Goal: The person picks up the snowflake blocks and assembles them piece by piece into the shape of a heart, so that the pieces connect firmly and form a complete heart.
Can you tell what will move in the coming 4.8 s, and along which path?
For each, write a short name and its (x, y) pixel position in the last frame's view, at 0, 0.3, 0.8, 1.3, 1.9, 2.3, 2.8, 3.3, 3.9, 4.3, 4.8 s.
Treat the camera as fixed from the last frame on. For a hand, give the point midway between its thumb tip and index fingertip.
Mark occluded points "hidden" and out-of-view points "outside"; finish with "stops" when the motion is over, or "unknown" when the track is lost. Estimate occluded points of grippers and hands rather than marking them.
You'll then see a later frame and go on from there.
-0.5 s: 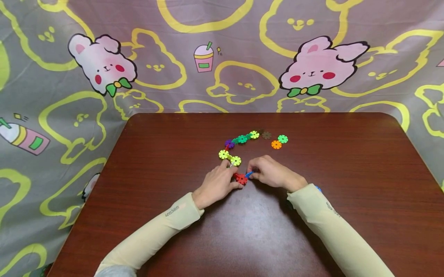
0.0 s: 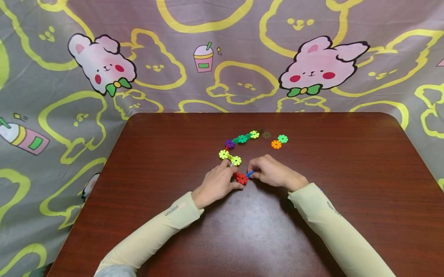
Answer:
gray snowflake block: hidden hidden hidden hidden (291, 183) (290, 182) (288, 183) (285, 180) (279, 178) (273, 177) (258, 174)
right hand: (249, 177) (249, 177) (249, 175) (251, 173) (289, 175) (290, 184) (289, 185) (287, 182) (281, 179) (275, 178) (261, 174)

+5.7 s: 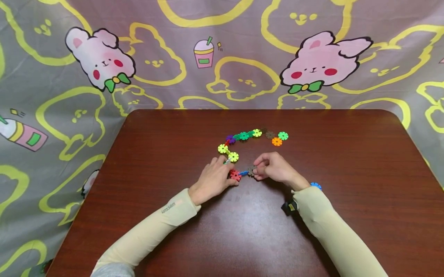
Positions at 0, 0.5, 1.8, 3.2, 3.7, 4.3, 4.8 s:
blue snowflake block: (316, 186) (316, 186) (316, 186) (292, 177) (263, 170) (254, 170) (254, 170)
right hand: (255, 169) (252, 171) (291, 167) (294, 177) (264, 171) (255, 171) (254, 171)

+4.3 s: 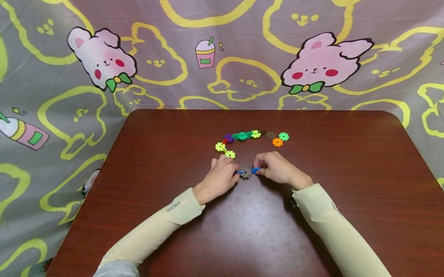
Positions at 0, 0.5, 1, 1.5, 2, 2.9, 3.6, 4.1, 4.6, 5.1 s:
orange snowflake block: (277, 142) (277, 142) (277, 142) (277, 142) (277, 142) (277, 142) (277, 142) (277, 142) (279, 145) (278, 153)
right hand: (256, 171) (255, 171) (254, 171) (254, 172) (253, 172) (253, 173) (252, 170) (278, 142) (279, 146) (279, 154)

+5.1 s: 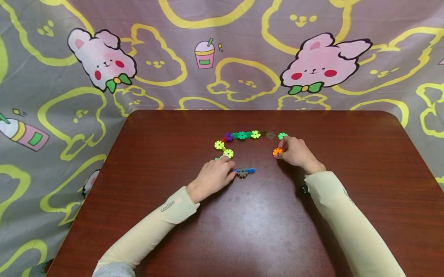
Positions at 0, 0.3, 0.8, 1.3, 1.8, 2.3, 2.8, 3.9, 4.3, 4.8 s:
orange snowflake block: (277, 153) (271, 160) (261, 170) (260, 172) (259, 170) stops
left hand: (233, 173) (233, 172) (237, 171) (240, 172) (239, 172) (237, 174) (236, 172) (226, 166) stops
right hand: (278, 154) (272, 159) (263, 169) (262, 170) (259, 168) (258, 168) (256, 168) (270, 146) (269, 144) (273, 147)

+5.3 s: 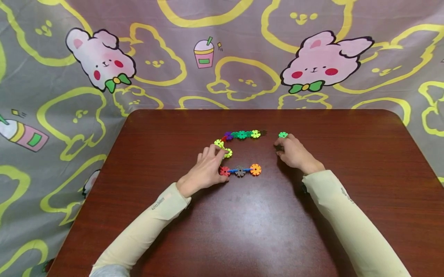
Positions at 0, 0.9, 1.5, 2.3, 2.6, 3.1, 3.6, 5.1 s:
brown snowflake block: (278, 148) (270, 161) (264, 169) (263, 168) (263, 168) (262, 168) stops
left hand: (229, 166) (248, 170) stops
right hand: (277, 149) (273, 162) (265, 169) (264, 169) stops

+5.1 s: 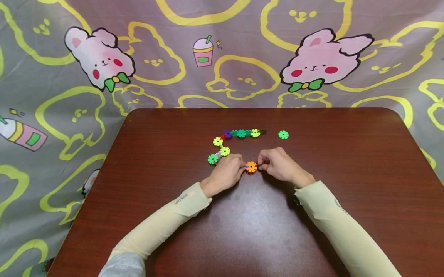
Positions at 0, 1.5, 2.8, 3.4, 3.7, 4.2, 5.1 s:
light green snowflake block: (283, 135) (283, 135) (280, 142) (281, 147) (280, 150) (274, 158) (267, 166)
right hand: (261, 167) (273, 152) (282, 143) (282, 148) (282, 151) (276, 158) (268, 164)

